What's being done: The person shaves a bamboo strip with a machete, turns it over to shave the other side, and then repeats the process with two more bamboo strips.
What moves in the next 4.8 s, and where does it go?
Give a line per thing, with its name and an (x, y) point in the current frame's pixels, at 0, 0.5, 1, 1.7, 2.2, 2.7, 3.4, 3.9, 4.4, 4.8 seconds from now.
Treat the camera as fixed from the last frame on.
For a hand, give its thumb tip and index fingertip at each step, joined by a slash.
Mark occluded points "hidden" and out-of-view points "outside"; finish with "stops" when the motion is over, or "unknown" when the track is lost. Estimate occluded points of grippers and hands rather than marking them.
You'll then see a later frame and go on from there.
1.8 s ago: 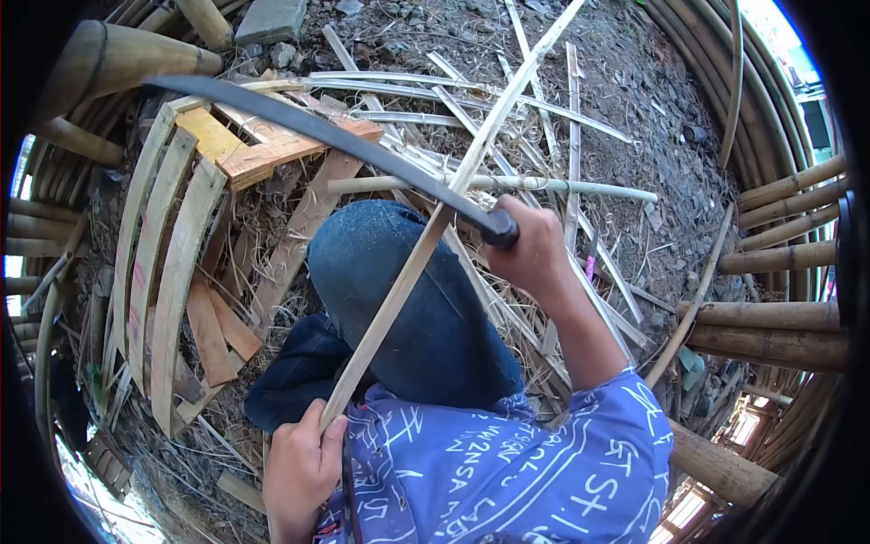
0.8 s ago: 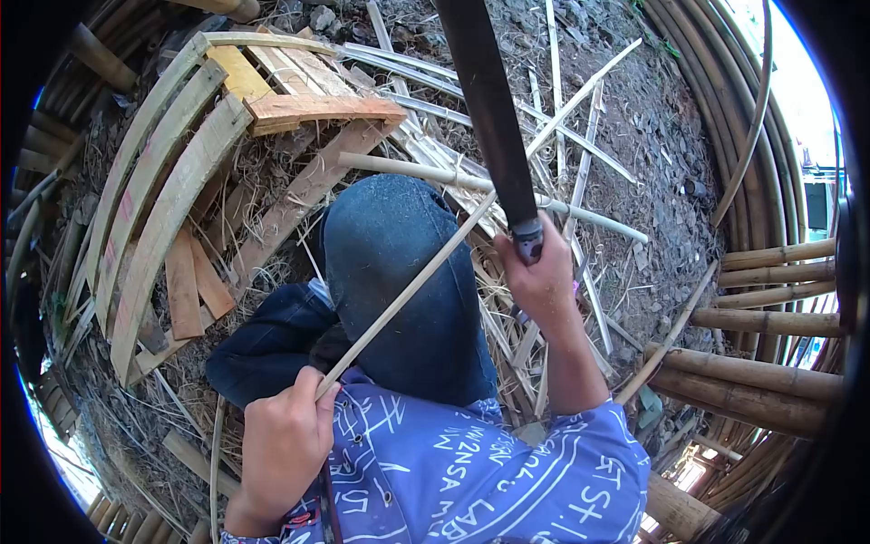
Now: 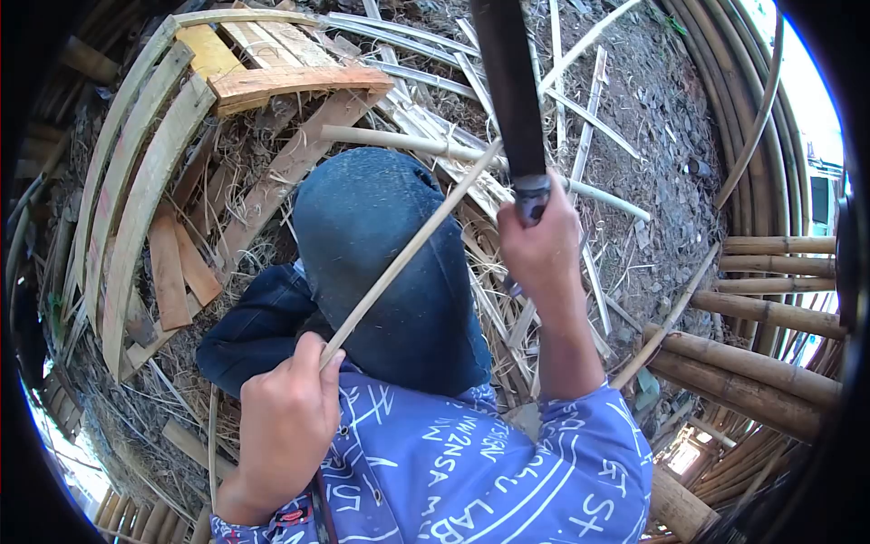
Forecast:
machete: (514, 88) (515, 95) (505, 101) (448, 130) (418, 151) (410, 169) (448, 169) (430, 190) (381, 220) (368, 236)
flat bamboo strip: (465, 185) (458, 196) (449, 203) (442, 208) (414, 225) (398, 245) (391, 261) (376, 279) (363, 294) (350, 305)
left hand: (333, 351)/(318, 366) (332, 347)/(316, 363) (334, 346)/(315, 358) (334, 340)/(318, 355) (331, 343)/(315, 357) (333, 346)/(317, 360) (332, 344)/(314, 355) (331, 345)/(312, 355) (331, 346)/(314, 353) (330, 350)/(314, 347)
right hand: (515, 198)/(524, 176) (513, 206)/(520, 185) (508, 215)/(510, 190) (492, 244)/(494, 218) (469, 264)/(474, 230) (462, 277)/(459, 252) (469, 277)/(470, 252) (460, 296)/(464, 277) (439, 319)/(436, 293) (420, 338)/(418, 304)

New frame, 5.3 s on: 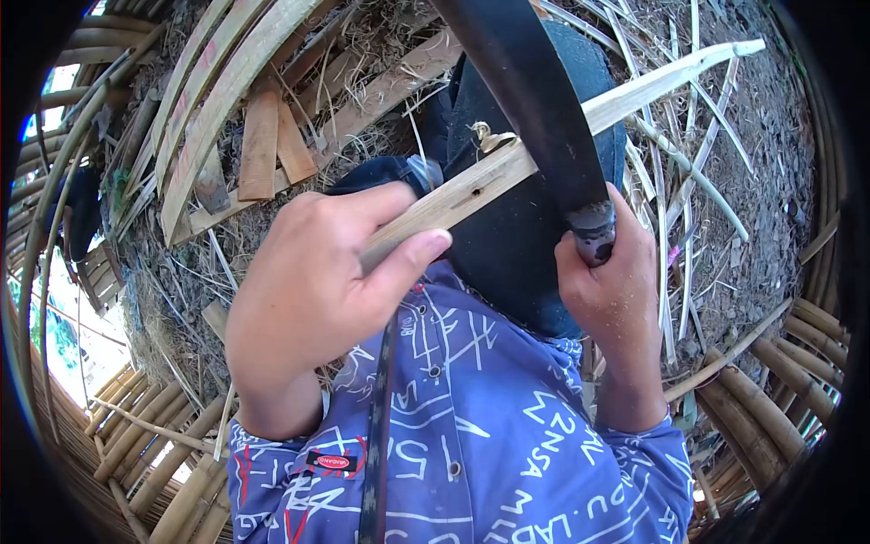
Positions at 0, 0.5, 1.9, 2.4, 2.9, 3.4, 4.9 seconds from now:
machete: (533, 92) (545, 105) (530, 125) (500, 131) (522, 128) (525, 133) (701, 68)
flat bamboo strip: (506, 169) (504, 183) (477, 200) (456, 211) (462, 210) (459, 210) outside
left hand: (424, 234)/(392, 237) (416, 249)/(386, 257) (420, 246)/(386, 256) (422, 246)/(393, 241) (418, 248)/(386, 250) (419, 249)/(392, 252) unknown
right hand: (571, 237)/(578, 192) (568, 257)/(570, 221) (539, 264)/(543, 236) (526, 267)/(528, 240) (521, 261)/(529, 228) (517, 262)/(527, 230) (676, 215)/(690, 192)

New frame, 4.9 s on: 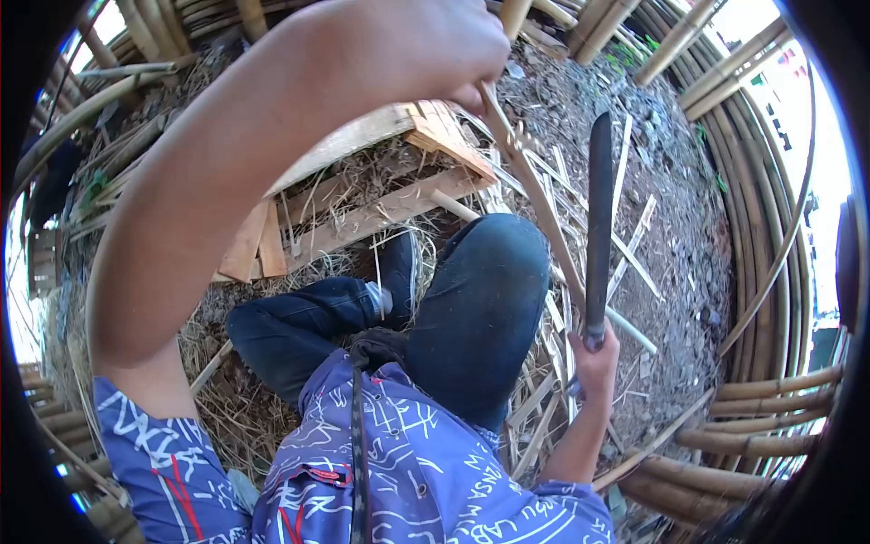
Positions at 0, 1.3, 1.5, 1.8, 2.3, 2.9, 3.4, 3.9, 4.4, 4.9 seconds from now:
machete: (598, 231) hidden hidden (801, 411) (797, 433) (682, 349) (636, 301) (606, 270) (651, 283) (561, 215)
flat bamboo strip: (537, 197) (750, 228) (749, 209) (699, 235) (710, 280) (509, 363) (581, 323) (610, 304) (571, 303) (524, 301)
left hand: (463, 77)/(461, 63) (628, 174)/(664, 33) (607, 153)/(638, 22) (610, 258)/(692, 140) (617, 237)/(631, 201) (294, 383)/(276, 373) (382, 377)/(384, 290) (509, 349)/(529, 322) (492, 347)/(471, 343) (449, 360)/(425, 357)

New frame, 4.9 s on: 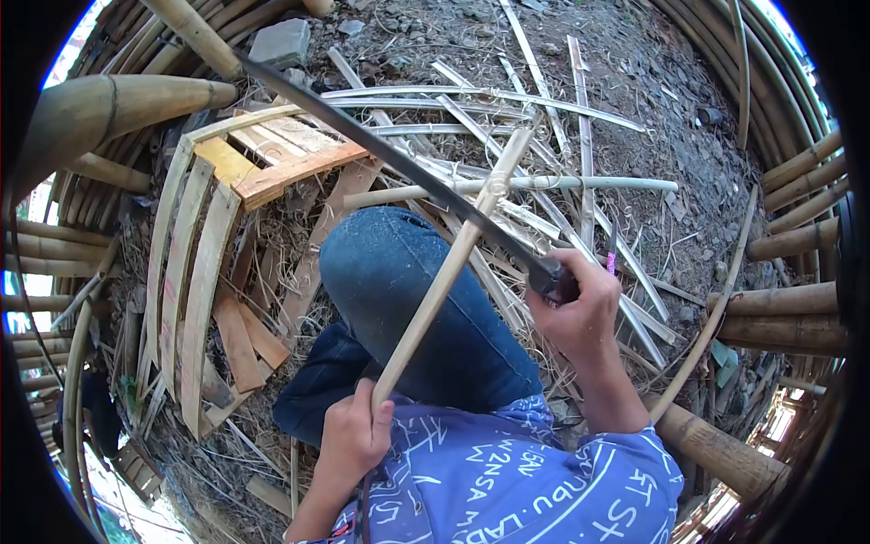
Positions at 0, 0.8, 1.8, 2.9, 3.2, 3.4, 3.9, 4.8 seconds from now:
machete: (408, 166) (412, 193) (406, 166) (371, 264) (409, 160) (372, 193) (548, 173) (368, 252)
flat bamboo strip: (446, 276) (442, 279) (445, 283) (436, 302) (441, 286) (442, 285) (444, 294) (423, 296)
left hand: (391, 392)/(377, 395) (400, 391)/(379, 391) (397, 392)/(377, 394) (393, 394)/(371, 401) (393, 395)/(372, 403) (391, 396)/(370, 403) (383, 405)/(362, 413) (380, 397)/(358, 407)
right hand: (538, 279)/(551, 263) (563, 227)/(572, 219) (555, 249)/(561, 236) (535, 261)/(539, 252) (545, 235)/(552, 231) (533, 257)/(537, 250) (551, 239)/(557, 237) (513, 257)/(519, 241)

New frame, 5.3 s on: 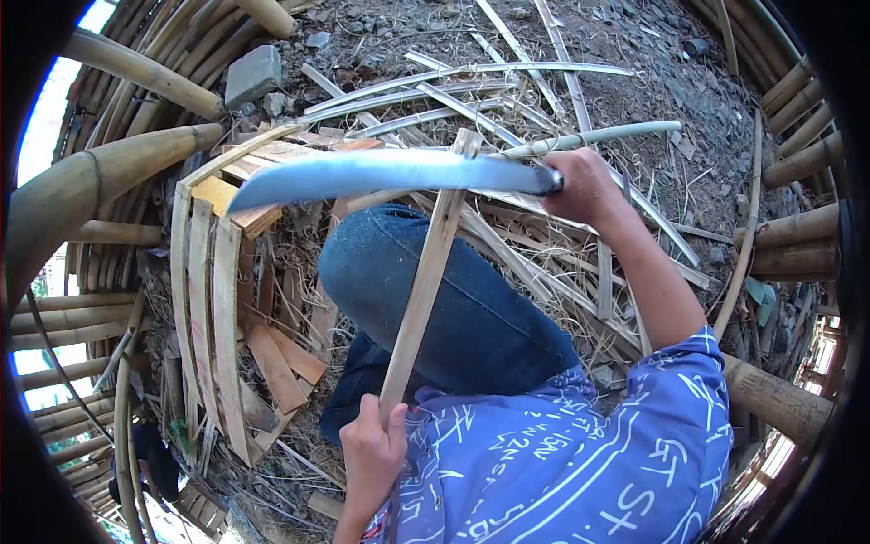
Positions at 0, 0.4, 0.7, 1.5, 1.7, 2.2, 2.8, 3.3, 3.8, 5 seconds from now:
machete: (408, 171) (540, 93) (338, 170) (360, 151) (510, 96) (409, 111) (304, 288) (323, 288) (356, 200) (474, 100)
flat bamboo strip: (427, 283) (419, 279) (419, 274) (426, 288) (425, 297) (393, 254) (434, 251) (436, 239) (429, 253) (344, 230)
left hand: (403, 399)/(385, 415) (397, 406)/(378, 418) (400, 397)/(381, 414) (401, 402)/(383, 416) (395, 403)/(377, 414) (381, 378)/(374, 386) (397, 369)/(389, 369) (393, 372)/(386, 386) (391, 375)/(383, 389) (357, 370)/(362, 379)
right hand: (546, 183)/(552, 176) (575, 195)/(586, 182) (520, 229)/(526, 215) (519, 167)/(514, 162) (533, 141)/(544, 142) (520, 235)/(532, 227) (473, 282)/(485, 264) (487, 260)/(499, 240) (525, 191)/(534, 176) (514, 229)/(522, 222)

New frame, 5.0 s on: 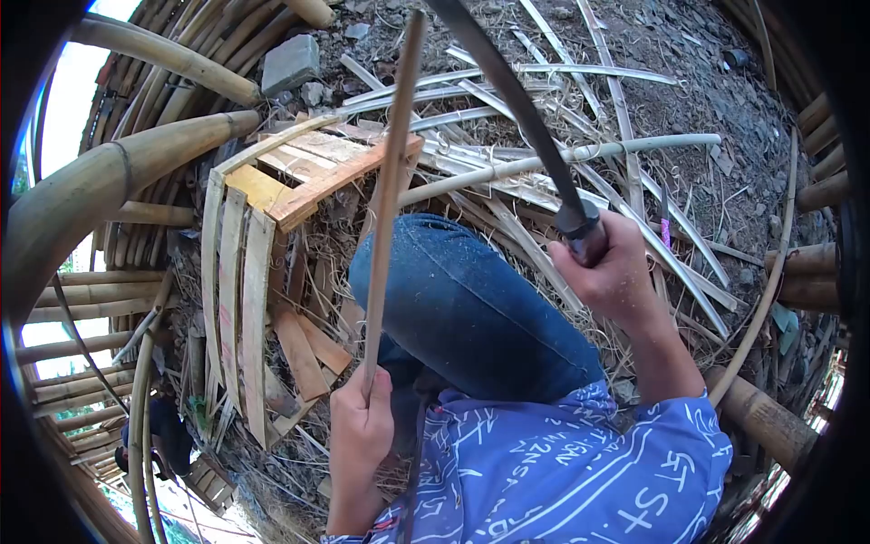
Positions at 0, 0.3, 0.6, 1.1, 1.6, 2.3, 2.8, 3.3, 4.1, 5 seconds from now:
machete: (523, 109) (449, 117) (330, 217) (320, 259) (368, 151) (555, 92) (486, 101) (342, 278) (384, 235) (436, 90)
flat bamboo strip: (383, 231) (426, 231) (457, 217) (462, 226) (454, 236) (441, 272) (435, 258) (443, 238) (440, 259) (439, 255)
left hand: (388, 372)/(391, 380) (393, 362)/(389, 365) (417, 335)/(403, 352) (425, 327)/(409, 346) (420, 334)/(406, 351) (397, 395)/(396, 409) (396, 387)/(408, 406) (407, 354)/(417, 384) (405, 365)/(420, 383) (395, 379)/(411, 408)
right hand: (556, 246)/(565, 238) (543, 268)/(547, 257) (507, 297)/(518, 286) (501, 268)/(514, 252) (550, 191)/(556, 174) (593, 182)/(601, 184) (521, 234)/(534, 229) (513, 261)/(523, 237) (541, 188)/(550, 169) (589, 108)/(593, 98)

